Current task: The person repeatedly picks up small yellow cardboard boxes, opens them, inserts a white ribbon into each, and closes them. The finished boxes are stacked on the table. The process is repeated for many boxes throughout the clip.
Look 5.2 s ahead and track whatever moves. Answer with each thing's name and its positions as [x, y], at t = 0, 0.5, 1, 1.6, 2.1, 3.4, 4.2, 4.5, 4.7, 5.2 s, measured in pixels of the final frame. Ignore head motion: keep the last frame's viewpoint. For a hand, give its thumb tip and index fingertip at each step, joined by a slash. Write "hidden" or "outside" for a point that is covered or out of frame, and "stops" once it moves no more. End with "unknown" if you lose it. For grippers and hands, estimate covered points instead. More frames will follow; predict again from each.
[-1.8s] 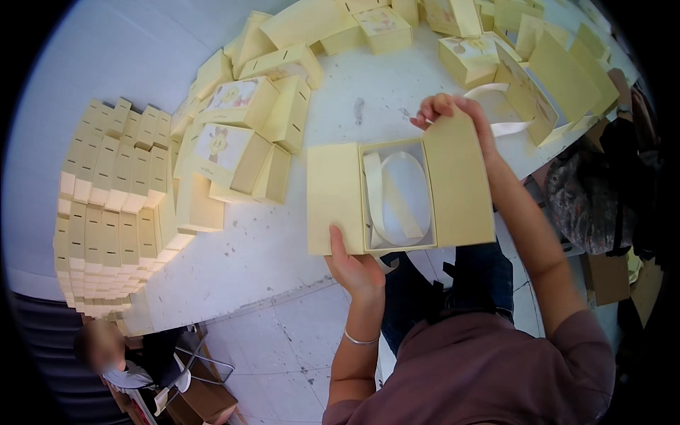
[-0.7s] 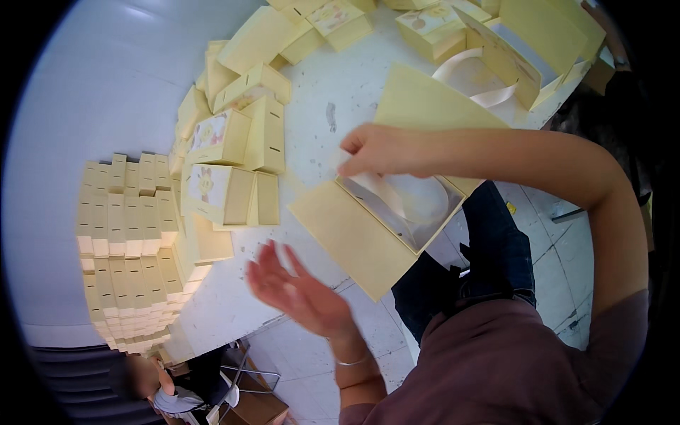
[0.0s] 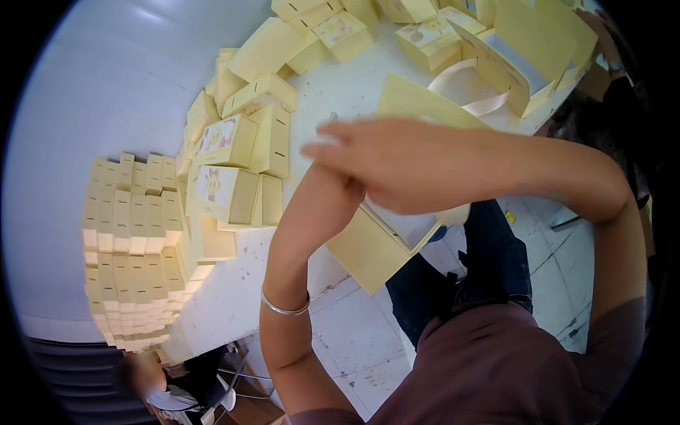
yellow cardboard gift box: [402, 204] [402, 204] [402, 204] [401, 192] [399, 190] [388, 187] stops
white satin ribbon: [452, 215] [361, 167] [389, 201] [409, 229] [410, 226] [378, 178] [373, 197] [387, 178] stops
left hand: [356, 173]/[360, 180] [341, 182]/[345, 198] [300, 225]/[266, 195] [328, 232]/[279, 207] [323, 230]/[284, 209] [348, 308]/[333, 295] [389, 266]/[392, 264] [389, 268]/[391, 269] [386, 271]/[360, 256] [379, 255]/[365, 243]
right hand: [362, 178]/[320, 150] [413, 157]/[393, 153] [342, 202]/[344, 206] [388, 211]/[391, 213] [371, 199]/[370, 199] [421, 232]/[413, 232] [401, 211]/[401, 212] [422, 213]/[421, 213] [420, 220]/[414, 222] [411, 227]/[406, 227]

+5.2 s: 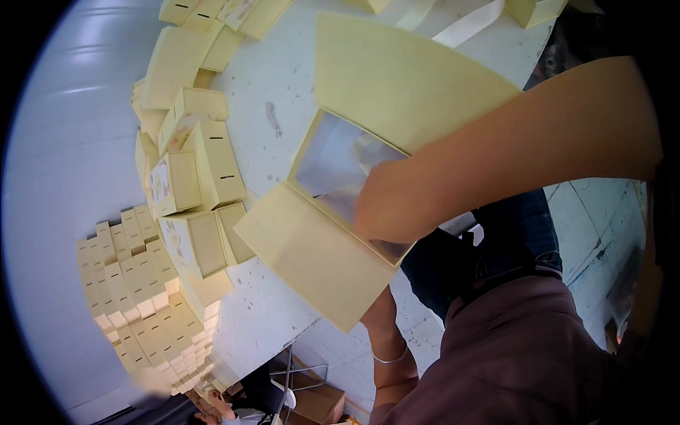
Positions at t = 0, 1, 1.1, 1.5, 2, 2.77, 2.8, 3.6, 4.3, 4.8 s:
yellow cardboard gift box: [356, 184] [360, 182] [360, 183] [359, 184] [362, 183] [362, 178] [363, 177] [357, 176] [435, 71] outside
white satin ribbon: [361, 165] [357, 157] [357, 158] [357, 157] [356, 156] [355, 151] [357, 150] [313, 297] [349, 134] [416, 9]
left hand: [375, 260]/[355, 251] [379, 259]/[360, 246] [379, 258]/[360, 246] [383, 257]/[353, 244] [384, 253]/[354, 242] [386, 249]/[364, 235] [387, 249]/[364, 234] [298, 322]/[288, 322] [403, 161]/[400, 154] [214, 219]/[165, 224]
right hand: [405, 224]/[398, 223] [394, 219]/[399, 218] [393, 221]/[396, 222] [389, 226]/[390, 228] [389, 224]/[388, 229] [399, 217]/[397, 227] [401, 217]/[399, 227] [395, 239]/[365, 207] [499, 142]/[498, 125] [557, 30]/outside

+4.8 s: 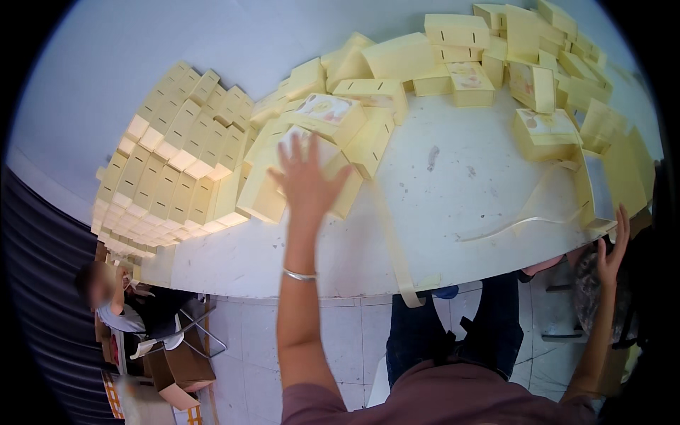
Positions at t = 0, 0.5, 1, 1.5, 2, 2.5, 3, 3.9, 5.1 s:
yellow cardboard gift box: [308, 159] [409, 232] [430, 237] [445, 240] [436, 248] [472, 261] [480, 240] [480, 240] [470, 252]
white satin ribbon: hidden hidden hidden hidden [432, 250] [469, 275] [478, 217] [478, 234] hidden
left hand: [350, 170]/[314, 134] [433, 284]/[427, 253] [420, 261]/[390, 231] [430, 223]/[402, 208] [320, 271]/[365, 280] [472, 328]/[466, 323] [501, 283]/[476, 249] [492, 212]/[486, 207] [419, 266]/[389, 232]
right hand: [600, 235]/[616, 209] [436, 254]/[439, 223] [472, 258]/[464, 234] [470, 190]/[474, 191] [461, 191]/[465, 196] [451, 275]/[463, 268] [472, 213]/[479, 222] [495, 234]/[467, 190] [477, 218]/[466, 203]

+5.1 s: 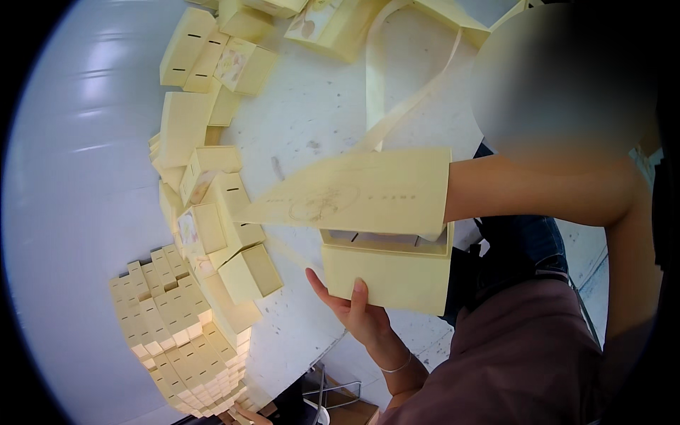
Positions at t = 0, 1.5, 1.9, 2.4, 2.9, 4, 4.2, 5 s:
yellow cardboard gift box: [385, 228] [360, 231] [360, 231] [360, 231] [360, 231] [382, 227] stops
white satin ribbon: hidden [369, 192] [357, 206] [324, 156] [330, 195] [361, 206] [358, 211] [361, 211]
left hand: [356, 281]/[312, 270] [299, 355]/[287, 358] [354, 276]/[313, 256] [320, 220]/[323, 214] [306, 230]/[311, 229] [407, 311]/[414, 301] [410, 310]/[415, 301] [408, 313]/[408, 303]
right hand: [354, 198]/[328, 198] [408, 209]/[408, 203] [334, 254]/[350, 243] [299, 220]/[309, 225] [326, 229]/[293, 219] [430, 236]/[431, 232] [416, 246]/[415, 247] [432, 250]/[430, 246]

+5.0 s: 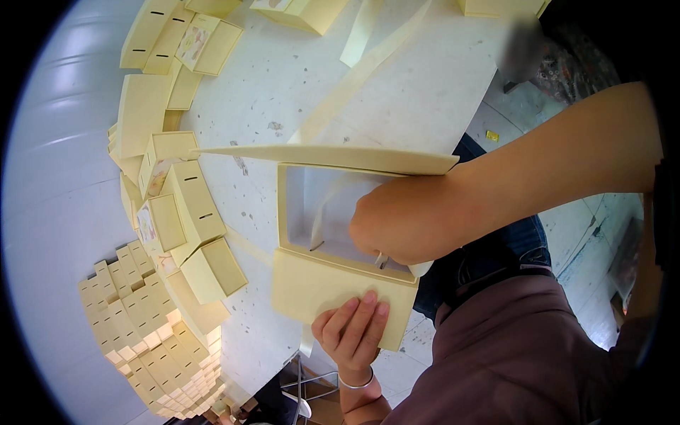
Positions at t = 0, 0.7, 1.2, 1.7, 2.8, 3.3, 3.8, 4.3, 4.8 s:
yellow cardboard gift box: [348, 221] [342, 220] [341, 221] [346, 210] [397, 8] outside stops
white satin ribbon: [327, 202] [327, 198] [329, 196] [333, 192] [450, 170] stops
yellow cardboard gift box: [214, 270] [214, 270] [214, 270] [214, 270] [209, 272] [254, 309] [312, 233] [318, 249] [326, 237]
left hand: [384, 314]/[383, 305] [371, 309]/[375, 301] [372, 313]/[375, 302] [402, 267]/[386, 258] [236, 260]/[205, 258] [256, 360]/[244, 339] [277, 274]/[284, 258] [247, 254]/[274, 224] [331, 279]/[247, 238]
right hand: [410, 246]/[408, 242] [393, 245]/[393, 242] [391, 249]/[395, 244] [391, 243]/[395, 236] [460, 63]/[427, 29] [456, 206]/[452, 132] [378, 261]/[308, 218] [367, 251]/[315, 227] [392, 263]/[368, 276]

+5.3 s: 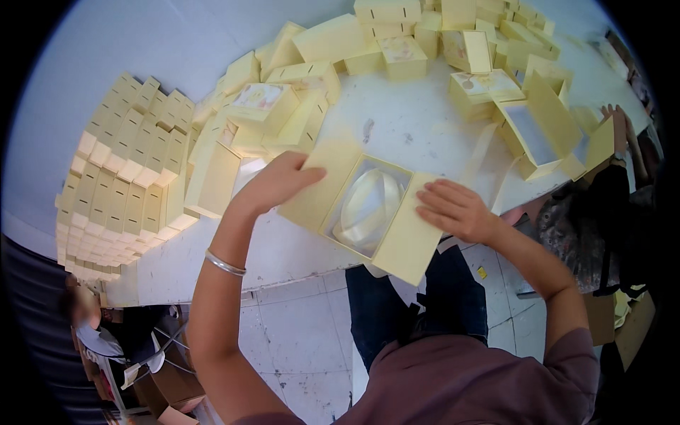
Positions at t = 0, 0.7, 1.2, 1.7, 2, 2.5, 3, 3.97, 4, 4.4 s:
yellow cardboard gift box: [367, 207] [401, 187] [388, 190] [388, 190] [388, 190] [388, 190] [388, 190] [396, 215] [393, 217] [388, 216]
white satin ribbon: [368, 207] [375, 180] [380, 151] [369, 117] [367, 91] [464, 131] [497, 126] [366, 221] [364, 222] [357, 202]
left hand: [323, 174]/[323, 170] [390, 113]/[374, 100] [393, 167]/[382, 135] [308, 160]/[321, 164] [299, 154]/[312, 161] [448, 168]/[453, 160] [488, 185]/[501, 140] [357, 263]/[367, 252] [357, 266]/[367, 257] [356, 268]/[365, 260]
right hand: [439, 218]/[423, 208] [386, 207]/[374, 198] [396, 143]/[390, 134] [444, 89]/[440, 95] [473, 70]/[459, 68] [515, 67]/[498, 46] [530, 82]/[513, 57] [384, 219]/[379, 222] [386, 219]/[379, 223] [388, 223]/[391, 224]

